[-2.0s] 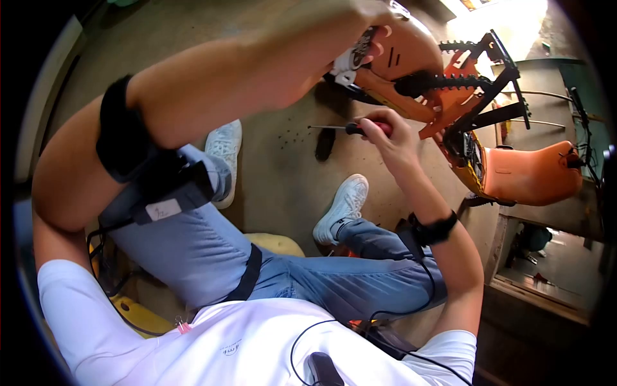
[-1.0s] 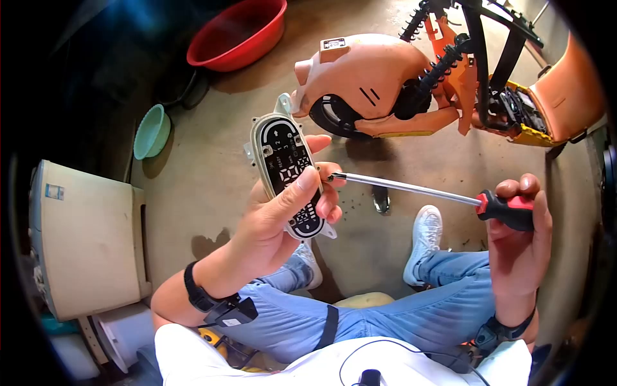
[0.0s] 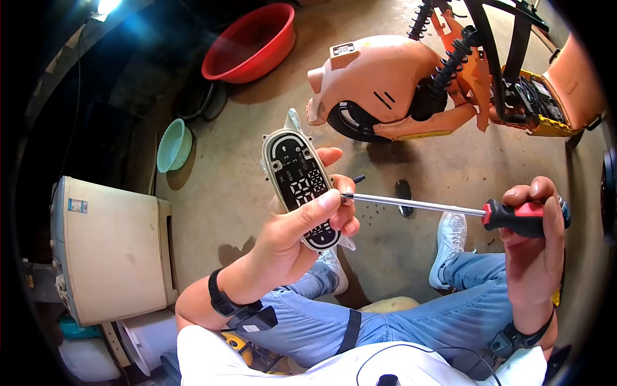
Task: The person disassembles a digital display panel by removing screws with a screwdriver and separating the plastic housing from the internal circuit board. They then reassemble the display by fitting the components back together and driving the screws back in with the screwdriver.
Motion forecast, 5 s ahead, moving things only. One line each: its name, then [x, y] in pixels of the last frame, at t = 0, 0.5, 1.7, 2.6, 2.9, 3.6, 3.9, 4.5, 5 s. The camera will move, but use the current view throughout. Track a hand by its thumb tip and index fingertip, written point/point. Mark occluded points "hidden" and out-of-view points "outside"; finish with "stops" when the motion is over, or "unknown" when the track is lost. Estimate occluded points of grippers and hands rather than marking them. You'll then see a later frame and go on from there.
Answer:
oval digital display panel in grey housing: [303, 191] [298, 187] [297, 185] [269, 183] [282, 186] [326, 189] [326, 186] [327, 181] [331, 182]
screwdriver with red and black handle: [465, 210] [464, 214] [461, 209] [448, 210] [480, 186] [485, 189] [480, 198] [463, 228] [461, 230]
small screw: [342, 196] [340, 195] [338, 186] [323, 179] [337, 132] [339, 136] [325, 151] [323, 176] [325, 175]
left hand: [330, 193]/[336, 143] [323, 191]/[327, 141] [325, 183]/[321, 136] [307, 179]/[288, 129] [288, 176]/[310, 136] [339, 189]/[351, 167] [336, 187]/[347, 161] [340, 187]/[348, 179] [347, 192]/[351, 178]
right hand: [556, 193]/[532, 183] [561, 208]/[536, 191] [556, 210]/[531, 189] [527, 244]/[519, 204] [559, 229]/[548, 190] [557, 234]/[550, 192] [555, 241]/[549, 199] [523, 307]/[542, 243] [511, 309]/[536, 249]

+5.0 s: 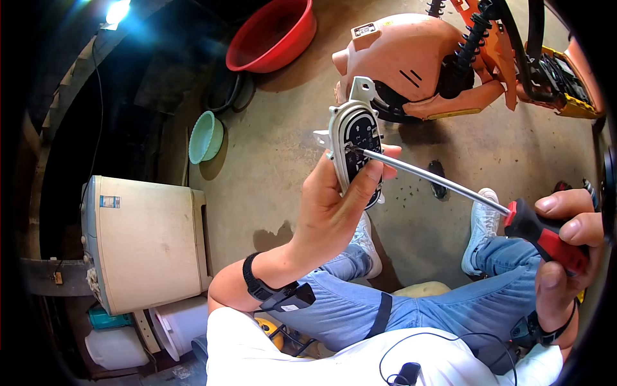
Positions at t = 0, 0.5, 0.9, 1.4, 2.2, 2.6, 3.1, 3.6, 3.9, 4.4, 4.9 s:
screwdriver with red and black handle: [490, 203] [478, 202] [484, 185] [480, 178] [481, 178] [481, 178] [482, 178] [486, 181] stops
small screw: [351, 148] [354, 143] [361, 144] [361, 141] [367, 144] [369, 144] stops
left hand: [375, 166]/[379, 152] [374, 163]/[370, 136] [380, 170]/[377, 143] [377, 166]/[376, 148] [380, 171]/[381, 153] stops
right hand: [539, 292]/[565, 226] [513, 311]/[574, 205] [557, 265]/[563, 155] [552, 229]/[566, 135] [558, 216]/[552, 138] [553, 221]/[550, 145] [551, 225]/[563, 136] [570, 228]/[566, 151] [550, 232]/[564, 139] [568, 224]/[564, 146] [555, 216]/[546, 162]

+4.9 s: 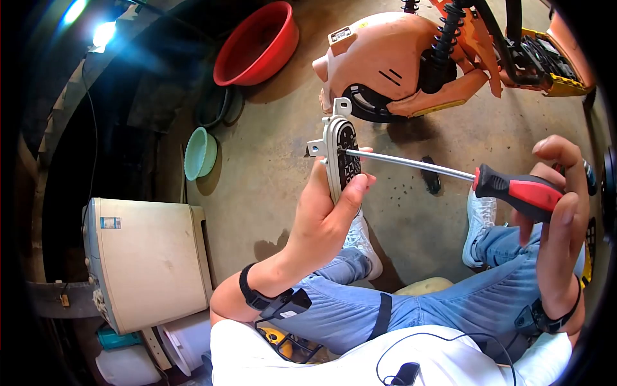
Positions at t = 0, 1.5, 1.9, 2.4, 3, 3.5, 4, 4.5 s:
oval digital display panel in grey housing: [344, 164] [347, 166] [347, 166] [345, 165] [298, 160] [244, 271] [253, 263] [287, 209]
screwdriver with red and black handle: [465, 176] [465, 174] [464, 174] [460, 178] [499, 112] [469, 134] [441, 150] [404, 171]
left hand: [359, 177]/[358, 155] [362, 176]/[361, 158] [362, 177]/[362, 158] [360, 174]/[360, 157] [279, 142]/[318, 125] [198, 261]/[257, 225] [206, 257]/[247, 213] [257, 192]/[285, 190]
right hand: [541, 200]/[530, 144] [558, 209]/[549, 138] [544, 209]/[549, 137] [529, 213]/[519, 170] [567, 172]/[559, 132] [547, 178]/[533, 140] [499, 166]/[491, 139] [401, 172]/[409, 156]

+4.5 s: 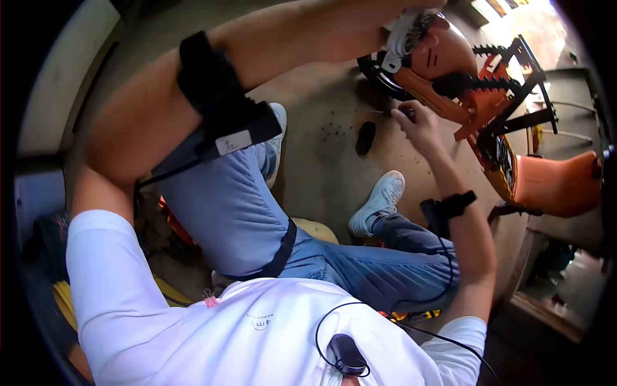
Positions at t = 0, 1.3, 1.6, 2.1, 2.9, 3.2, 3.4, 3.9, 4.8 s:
oval digital display panel in grey housing: [412, 35] [385, 0] [390, 4] [437, 12] [436, 14] [428, 16] [435, 20] [433, 17] [443, 24]
screwdriver with red and black handle: [390, 113] [416, 93] [500, 95] [509, 122] [508, 125] [509, 126] [510, 126] [512, 127] [509, 133]
small screw: hidden [368, 76] [444, 33] [452, 50] [465, 45] [462, 45] [464, 46] [464, 44] [459, 62]
left hand: [439, 6]/[451, 31] [434, 1]/outside outside/[416, 5] [480, 23]/[463, 15] [480, 29]/[464, 26] [471, 29]/[454, 19] [475, 31]/[461, 23] [474, 29]/[462, 21] [471, 47]/[466, 34]
right hand: [393, 111]/[401, 108] [442, 102]/[439, 98] [543, 139]/[528, 125] [554, 176]/[536, 152] [551, 180]/[535, 157] [551, 181]/[535, 157] [553, 180]/[536, 156] [556, 181]/[539, 155] [546, 176]/[545, 158]

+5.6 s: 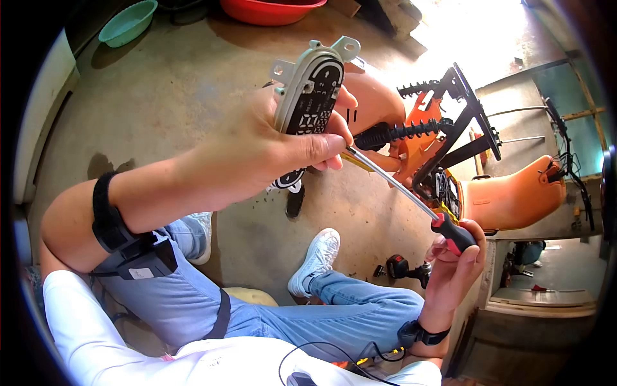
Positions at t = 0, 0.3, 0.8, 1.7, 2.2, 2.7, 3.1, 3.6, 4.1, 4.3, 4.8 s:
oval digital display panel in grey housing: [309, 116] [305, 120] [318, 137] [326, 136] [322, 137] [323, 149] [320, 148] [322, 151] [314, 148] [320, 152] [310, 156]
screwdriver with red and black handle: [419, 203] [446, 201] [435, 210] [434, 208] [424, 205] [423, 207] [419, 202] [415, 202] [408, 195] [412, 201] [406, 197]
small screw: [346, 147] [378, 123] [355, 129] [356, 126] [343, 119] [349, 137] [343, 137] [342, 143] [333, 138] [339, 145] [325, 136]
left hand: [343, 136]/[349, 110] [347, 122]/[353, 101] [346, 162]/[362, 131] [348, 176]/[357, 136] [347, 173]/[350, 134] [340, 188]/[349, 152] [339, 187]/[342, 162] [334, 190]/[335, 176] [328, 186]/[327, 179] [332, 190]/[330, 182] [335, 182]/[337, 154]
right hand: [478, 249]/[464, 219] [494, 261]/[479, 227] [487, 282]/[483, 236] [480, 279]/[482, 235] [450, 281]/[477, 246] [476, 268]/[474, 227] [475, 260]/[476, 219] [481, 244]/[467, 210] [472, 241]/[473, 200] [477, 240]/[462, 208] [458, 238]/[466, 199]

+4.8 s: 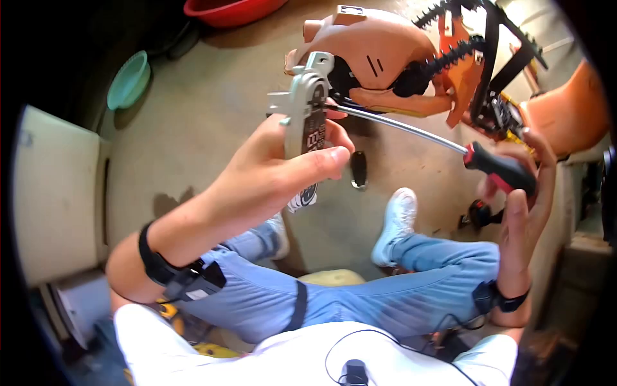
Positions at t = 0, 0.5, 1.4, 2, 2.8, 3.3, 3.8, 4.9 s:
oval digital display panel in grey housing: [308, 135] [321, 131] [322, 139] [323, 139] [327, 137] [325, 124] [328, 125] [321, 119]
screwdriver with red and black handle: [448, 144] [468, 152] [456, 151] [458, 144] [462, 148] [471, 145] [468, 150] [465, 145]
small screw: [323, 105] [376, 103] [357, 111] [360, 107] [360, 105] [369, 92] [362, 96] [365, 88]
left hand: [345, 155]/[345, 119] [356, 145]/[356, 112] [352, 151]/[358, 118] [345, 141]/[353, 108] [348, 149]/[344, 88] [351, 143]/[335, 68] [354, 150]/[338, 68] [351, 141]/[332, 66]
right hand: [523, 191]/[525, 128] [519, 196]/[535, 132] [534, 174]/[521, 134] [513, 174]/[517, 125] [523, 184]/[527, 135] [519, 192]/[534, 133] [543, 185]/[534, 143] [514, 190]/[517, 138]

